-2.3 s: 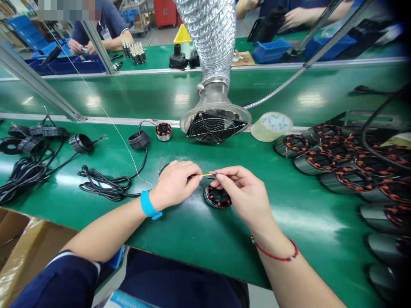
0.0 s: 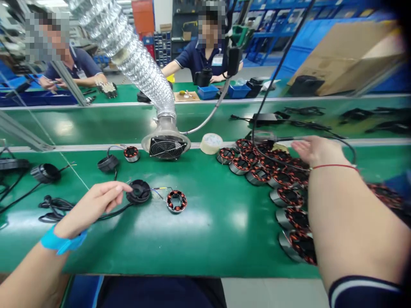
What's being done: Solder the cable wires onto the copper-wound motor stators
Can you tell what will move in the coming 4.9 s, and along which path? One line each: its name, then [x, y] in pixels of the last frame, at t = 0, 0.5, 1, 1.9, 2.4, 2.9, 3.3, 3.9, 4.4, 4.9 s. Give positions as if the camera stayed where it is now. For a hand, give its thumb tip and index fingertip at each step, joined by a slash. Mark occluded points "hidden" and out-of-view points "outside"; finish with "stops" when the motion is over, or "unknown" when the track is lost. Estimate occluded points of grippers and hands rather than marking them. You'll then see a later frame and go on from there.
soldering iron: hidden hidden hidden [182, 198] [187, 201] [177, 196] [195, 209] [198, 229] stops
left hand: [125, 186]/[130, 192] [122, 187]/[124, 194] [162, 191]/[163, 194] [162, 191]/[165, 195] [160, 189]/[162, 196] stops

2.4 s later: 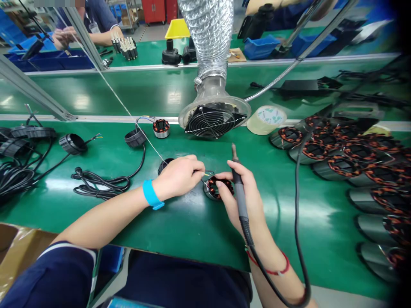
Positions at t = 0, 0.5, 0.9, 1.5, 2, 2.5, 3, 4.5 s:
soldering iron: [240, 190] [226, 183] [262, 204] [262, 229] [260, 230] [262, 230] [261, 195] [234, 188]
left hand: [200, 172]/[201, 180] [199, 174]/[202, 180] [200, 172]/[203, 178] [199, 172]/[202, 180] [200, 171]/[203, 179] [200, 170]/[203, 178] [200, 170]/[203, 176] [203, 171]/[208, 174]
right hand: [218, 181]/[225, 163] [216, 176]/[209, 162] [236, 182]/[237, 163] [234, 210]/[243, 206] [230, 210]/[239, 205] [231, 210]/[240, 205] [232, 173]/[232, 159] [220, 179]/[224, 162]

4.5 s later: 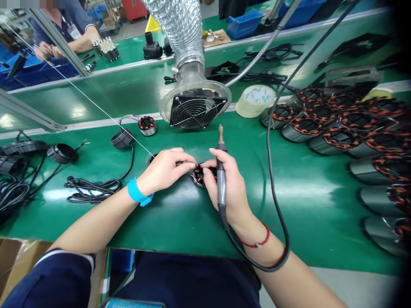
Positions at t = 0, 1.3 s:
soldering iron: [221, 178] [232, 176]
copper-wound stator: [202, 175] [177, 165]
left hand: [190, 164]/[195, 166] [162, 149]/[164, 153]
right hand: [207, 171]/[208, 153] [210, 169]/[217, 151]

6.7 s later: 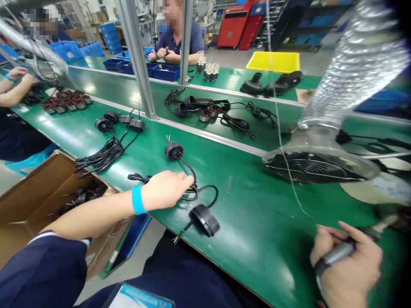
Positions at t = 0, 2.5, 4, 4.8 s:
soldering iron: [347, 248] outside [319, 224] [308, 235]
black motor cap with cable: [173, 151] [258, 203] [261, 226] [261, 226]
black motor cap with cable: [205, 220] [268, 250] stops
copper-wound stator: hidden outside [304, 211] [310, 227]
left hand: [173, 188]/[184, 187] [252, 188]/[241, 190] [267, 203]/[276, 198] [274, 202]/[262, 204]
right hand: [317, 229]/[333, 225] outside [288, 213]/[309, 203] [277, 230]/[298, 216]

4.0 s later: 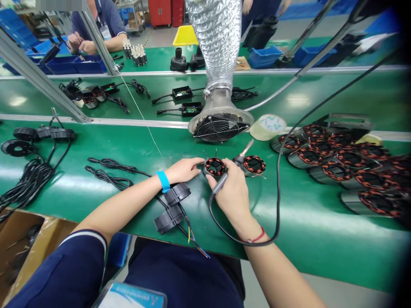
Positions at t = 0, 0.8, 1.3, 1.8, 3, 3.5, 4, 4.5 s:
soldering iron: [228, 174] [222, 186] [223, 187] [221, 188] [237, 188] [240, 195] [239, 199] [241, 191]
black motor cap with cable: [177, 193] [177, 193] [177, 193] [177, 193] [186, 193] [185, 198] [185, 199] [190, 194]
copper-wound stator: [215, 169] [210, 182] [209, 184] [210, 186] [226, 181] stops
left hand: [199, 171]/[206, 163] [197, 170]/[191, 174] [202, 166]/[202, 169] [211, 172]/[202, 183] [203, 191]/[197, 197] [201, 200]/[199, 206] [201, 200]/[197, 205] [205, 179]/[201, 185]
right hand: [210, 174]/[220, 159] [205, 191]/[212, 174] [207, 193]/[213, 172] [207, 195]/[209, 172] [214, 183]/[224, 166] [211, 190]/[218, 172] [210, 193]/[218, 176] [214, 190]/[233, 173]

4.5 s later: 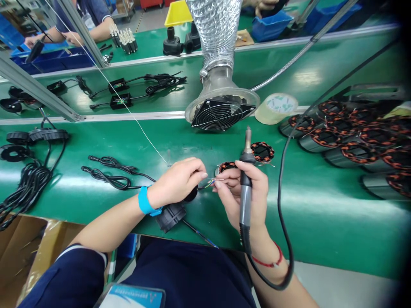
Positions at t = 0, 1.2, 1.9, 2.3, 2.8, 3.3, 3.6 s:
soldering iron: [246, 184] [281, 209] [276, 209] [276, 210] [277, 193] [241, 174] [242, 173]
left hand: [205, 173]/[201, 180] [210, 170]/[211, 175] [211, 168]/[212, 172] stops
right hand: [215, 184]/[235, 165] [253, 195]/[258, 188] [248, 196]/[254, 188] [248, 196]/[255, 190] [251, 175]/[252, 157] [226, 172]/[227, 156] [223, 173]/[232, 155]

